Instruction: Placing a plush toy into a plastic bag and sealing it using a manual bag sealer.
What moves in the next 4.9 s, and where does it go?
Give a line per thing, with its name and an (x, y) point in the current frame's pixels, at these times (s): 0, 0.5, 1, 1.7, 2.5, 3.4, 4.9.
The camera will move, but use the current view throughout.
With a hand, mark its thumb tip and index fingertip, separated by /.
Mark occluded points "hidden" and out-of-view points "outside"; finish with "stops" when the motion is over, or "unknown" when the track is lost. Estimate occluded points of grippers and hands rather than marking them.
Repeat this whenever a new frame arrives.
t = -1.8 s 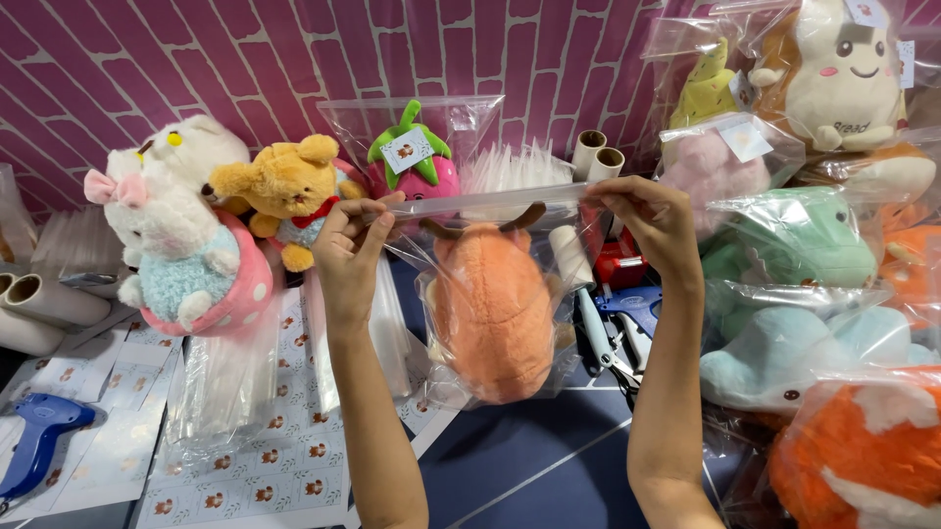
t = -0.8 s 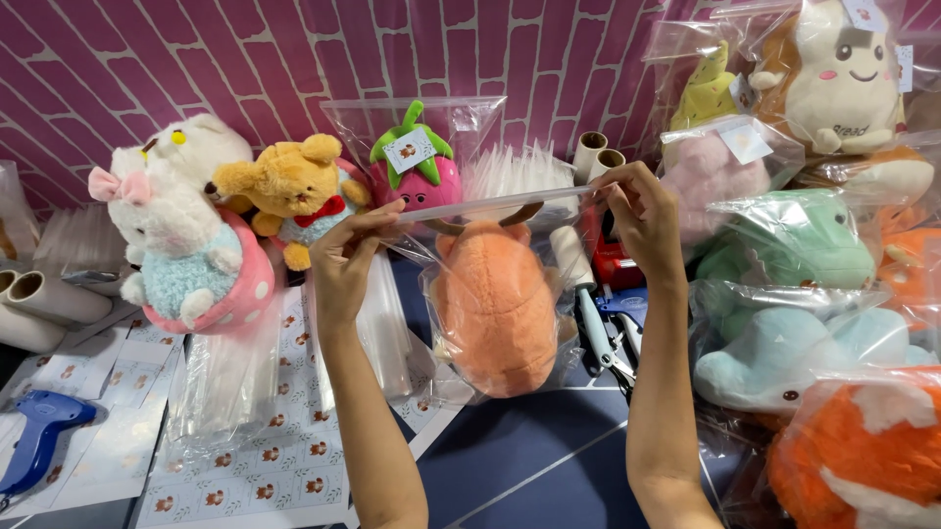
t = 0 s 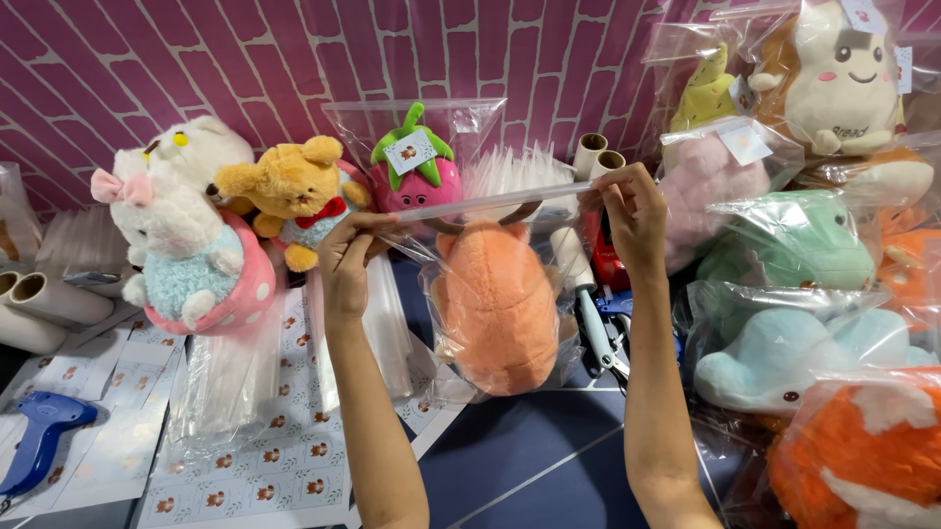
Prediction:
left hand: (371, 224)/(393, 221) (367, 220)/(393, 210) (365, 218)/(388, 207) (362, 214)/(385, 207) (371, 212)/(382, 192) (373, 205)/(372, 196) (375, 220)/(345, 200)
right hand: (606, 182)/(594, 185) (601, 184)/(589, 187) (596, 186)/(582, 184) (603, 183)/(596, 179) (612, 170)/(601, 157) (607, 171)/(600, 160) (603, 182)/(593, 173)

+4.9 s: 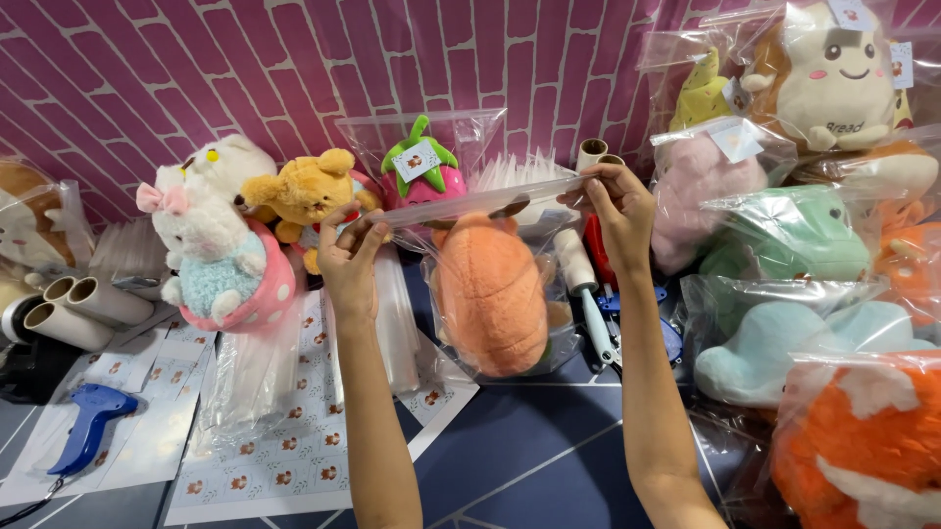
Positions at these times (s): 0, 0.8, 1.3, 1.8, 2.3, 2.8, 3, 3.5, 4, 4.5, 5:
orange plush toy in clear plastic bag: (488, 288) (478, 345) (484, 295) (506, 335) (496, 360) (495, 365) stops
left hand: (383, 221)/(356, 204) (351, 265)/(342, 256) (388, 210)/(387, 208) (414, 256)/(411, 255) (384, 268)/(383, 262) (495, 231)/(499, 227) (515, 251)/(519, 248) (506, 257)/(508, 253) stops
right hand: (593, 182)/(583, 173) (600, 241)/(592, 233) (569, 192)/(564, 185) (578, 225)/(571, 221) (561, 231)/(553, 225) (552, 235)/(543, 229) (553, 235)/(544, 228) (552, 236)/(543, 219) (587, 223)/(582, 198) (625, 245)/(636, 250) (629, 241)/(631, 245)

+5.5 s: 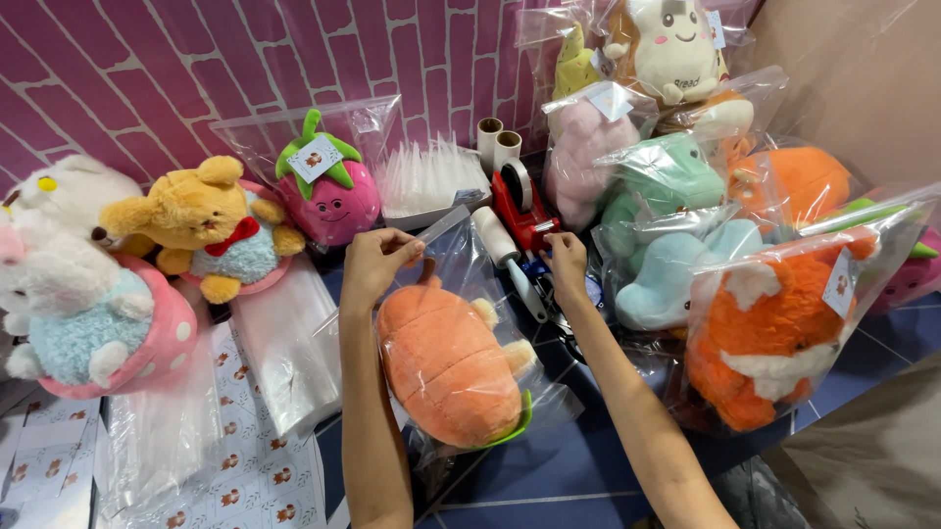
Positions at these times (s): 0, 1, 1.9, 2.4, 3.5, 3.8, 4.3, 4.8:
right hand: (546, 233)/(545, 240) (459, 217)/(457, 208) (438, 253)/(440, 190) (433, 249)/(438, 201) (431, 242)/(444, 189) (447, 218)/(497, 149) (427, 242)/(466, 142) (425, 239)/(453, 146)

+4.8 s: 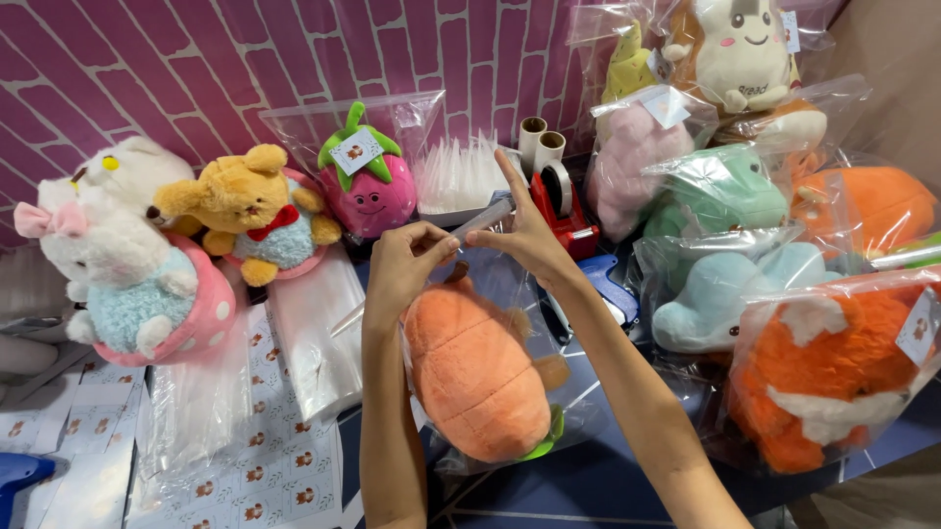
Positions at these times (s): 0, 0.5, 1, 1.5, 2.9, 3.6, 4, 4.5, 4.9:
orange plush toy in clear plastic bag: (478, 361) (476, 361) (477, 362) (487, 346) (508, 344) (511, 348) (513, 347) (515, 341) (506, 341)
left hand: (457, 242)/(462, 239) (458, 240)/(459, 240) (458, 239)/(461, 238) (422, 253)/(420, 249) (407, 254)/(418, 233) (399, 261)/(419, 264) (409, 263)/(418, 260) (410, 255)/(429, 257) (395, 248)/(407, 239)
right hand: (462, 238)/(498, 144) (456, 238)/(489, 141) (460, 232)/(460, 219) (498, 217)/(500, 217) (467, 295)/(464, 277) (477, 296)/(462, 280) (463, 274)/(457, 268) (481, 248)/(469, 238) (481, 243)/(478, 234)

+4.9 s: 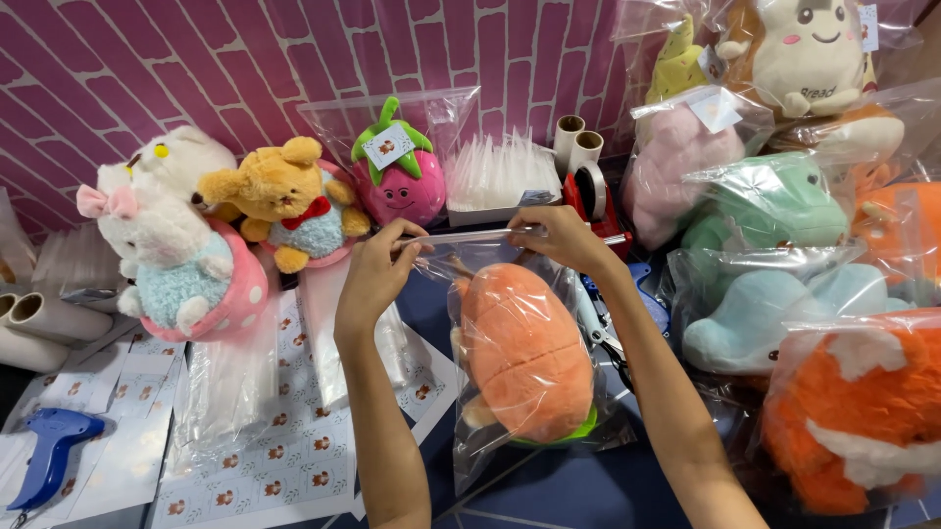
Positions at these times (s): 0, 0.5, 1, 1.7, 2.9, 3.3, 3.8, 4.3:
orange plush toy in clear plastic bag: (523, 347) (518, 346) (522, 346) (519, 343) (495, 332) (499, 331) (504, 319) (500, 319)
left hand: (417, 246)/(430, 239) (418, 243)/(420, 235) (411, 246)/(423, 242) (440, 246)/(425, 243) (417, 240)/(419, 233) (422, 234)/(422, 226) (418, 224)/(417, 214) (414, 222)/(414, 211)
right hand: (505, 245)/(503, 236) (519, 240)/(512, 226) (533, 243)/(520, 233) (530, 252)/(525, 238) (539, 235)/(540, 235) (544, 223)/(543, 224) (558, 202)/(554, 196) (614, 210)/(612, 201)

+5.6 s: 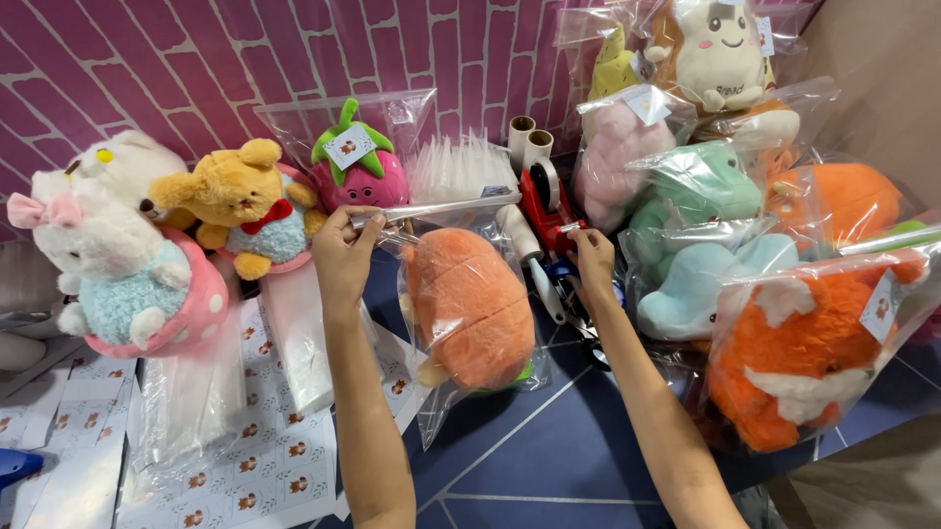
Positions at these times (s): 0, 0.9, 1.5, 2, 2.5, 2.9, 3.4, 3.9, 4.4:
right hand: (570, 231)/(568, 238) (576, 232)/(571, 240) (571, 235)/(570, 240) (576, 235)/(577, 240) (581, 238)/(580, 242) (578, 226)/(584, 212) (478, 215)/(469, 124) (464, 217)/(450, 127) (470, 203)/(452, 122)

